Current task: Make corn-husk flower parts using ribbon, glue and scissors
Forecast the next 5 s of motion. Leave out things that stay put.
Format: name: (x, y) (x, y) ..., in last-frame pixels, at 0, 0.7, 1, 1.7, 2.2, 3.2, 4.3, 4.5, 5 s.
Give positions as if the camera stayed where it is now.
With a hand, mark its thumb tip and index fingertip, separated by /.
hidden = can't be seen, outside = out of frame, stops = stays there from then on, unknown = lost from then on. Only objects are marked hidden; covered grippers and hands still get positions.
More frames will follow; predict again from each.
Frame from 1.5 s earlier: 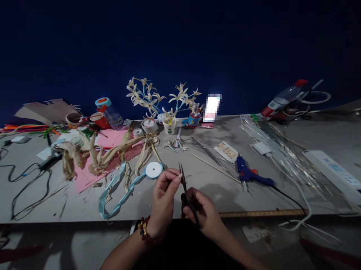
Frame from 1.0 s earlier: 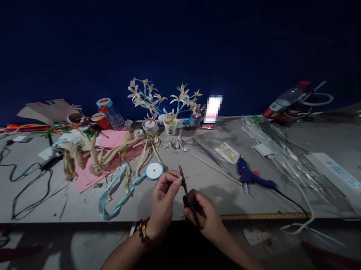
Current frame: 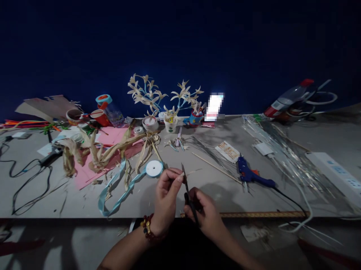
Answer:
black-handled scissors: (188, 194) (190, 193) (192, 195) (214, 181) (213, 186) (188, 204) (189, 209) stops
short corn-husk petal strip: (184, 174) (185, 176) (187, 177) (192, 193) (185, 186) (176, 178) (177, 179) (177, 179) (179, 182)
left hand: (179, 177)/(180, 180) (181, 178)/(181, 183) (183, 180)/(181, 185) (190, 191)/(186, 195) (175, 178)/(176, 177) (178, 188)/(177, 191) (179, 190)/(177, 194) (179, 190)/(177, 194) (181, 193)/(177, 196)
right hand: (180, 205)/(190, 205) (185, 207)/(194, 208) (189, 213)/(197, 210) (195, 197)/(199, 185) (193, 196)/(200, 187) (184, 220)/(192, 218) (184, 225)/(193, 222) (183, 225)/(194, 224) (185, 226)/(197, 223)

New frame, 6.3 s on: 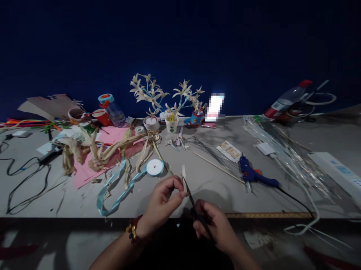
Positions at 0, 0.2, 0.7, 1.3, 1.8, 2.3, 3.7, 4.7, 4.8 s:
black-handled scissors: (195, 207) (195, 207) (195, 207) (196, 205) (208, 176) (199, 175) (195, 203) stops
short corn-husk petal strip: (184, 178) (185, 178) (184, 179) (186, 179) (184, 185) (186, 189) (183, 185) stops
left hand: (186, 191)/(181, 196) (186, 191)/(182, 195) (186, 192)/(181, 195) (188, 190)/(182, 194) (185, 188)/(180, 189) stops
right hand: (191, 220)/(201, 220) (192, 220)/(200, 221) (194, 220)/(200, 221) (194, 215)/(201, 220) (195, 191)/(198, 182) (187, 192)/(192, 181) (192, 220)/(203, 216) (192, 221)/(206, 216) (193, 220)/(206, 217)

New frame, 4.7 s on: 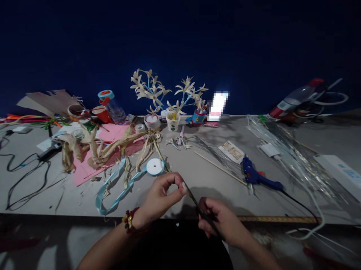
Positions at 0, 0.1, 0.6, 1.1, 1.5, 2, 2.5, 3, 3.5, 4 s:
black-handled scissors: (198, 206) (198, 206) (199, 207) (199, 199) (198, 200) (207, 182) (203, 184) (204, 175) (203, 181) (202, 178)
short corn-husk petal strip: (184, 186) (184, 186) (184, 187) (184, 186) (183, 185) (186, 188) (185, 195) (181, 193) (180, 193) (184, 192)
left hand: (186, 188)/(180, 192) (186, 188)/(180, 191) (186, 188)/(178, 190) (186, 188)/(180, 189) (185, 186)/(180, 188) (186, 188)/(181, 191) (181, 187)/(179, 192) (177, 186)/(174, 191) (175, 187)/(173, 191) (179, 190)/(181, 188)
right hand: (193, 224)/(206, 219) (193, 224)/(207, 219) (195, 222)/(208, 218) (196, 215)/(202, 209) (195, 214)/(200, 212) (189, 193)/(193, 185) (188, 196)/(192, 189) (208, 180)/(211, 178) (209, 185)/(211, 182) (192, 195)/(188, 197)

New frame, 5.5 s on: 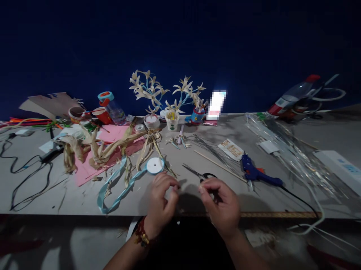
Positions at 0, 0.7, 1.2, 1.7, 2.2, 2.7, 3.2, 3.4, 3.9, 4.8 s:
short corn-husk petal strip: (200, 189) (193, 189) (190, 188) (193, 186) (206, 179) (206, 177) (201, 177) (188, 187) (187, 191) (202, 181)
left hand: (177, 187)/(181, 191) (186, 191)/(190, 191) (186, 190)/(191, 194) (184, 189)/(187, 194) (180, 189)/(184, 195) (178, 187)/(182, 194) (179, 188)/(183, 194) (182, 189)/(185, 195) (180, 191)/(184, 197) (183, 188)/(186, 196)
right hand: (202, 187)/(202, 192) (199, 188)/(199, 192) (194, 187)/(192, 192) (197, 188)/(195, 184) (208, 180)/(206, 180) (207, 178)/(205, 181) (202, 180)/(201, 183) (193, 188)/(191, 188) (192, 188)/(191, 193) (205, 183)/(202, 184)

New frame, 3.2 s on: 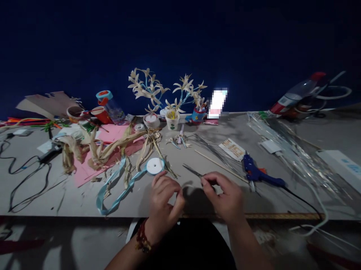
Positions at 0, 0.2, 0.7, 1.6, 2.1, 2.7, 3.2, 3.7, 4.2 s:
short corn-husk petal strip: (201, 178) (188, 189) (187, 193) (203, 183) (189, 189) (192, 141) (190, 141) stops
left hand: (179, 190)/(183, 196) (182, 191)/(185, 197) (180, 193)/(185, 199) (183, 190)/(187, 198) (183, 191)/(186, 195) (170, 192)/(176, 194) (170, 190)/(174, 194) (171, 186)/(174, 191) (171, 185)/(174, 191)
right hand: (203, 182)/(201, 185) (193, 190)/(192, 190) (193, 190)/(191, 195) (206, 184)/(203, 186) (194, 187)/(191, 189) (194, 141)/(193, 142) (193, 143)/(190, 141) (195, 146)/(187, 144) (193, 141)/(186, 140)

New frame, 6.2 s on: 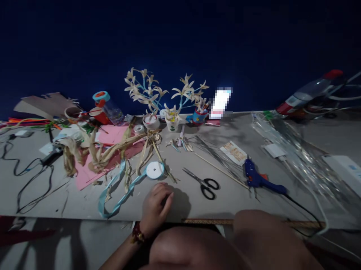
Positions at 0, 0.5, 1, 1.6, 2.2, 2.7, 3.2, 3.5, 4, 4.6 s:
long corn-husk strip: (169, 173) (169, 173) (167, 172) (181, 178) (184, 181) (183, 185) (188, 180) (185, 184) (183, 192) (167, 184)
left hand: (170, 195)/(173, 196) (154, 184)/(158, 181) (158, 171)/(162, 172) (176, 181)/(177, 178) (181, 185)/(179, 186) (180, 184)/(181, 184) (184, 188)/(182, 188) (184, 189)/(182, 190) (181, 182)/(178, 185) (180, 183)/(179, 187)

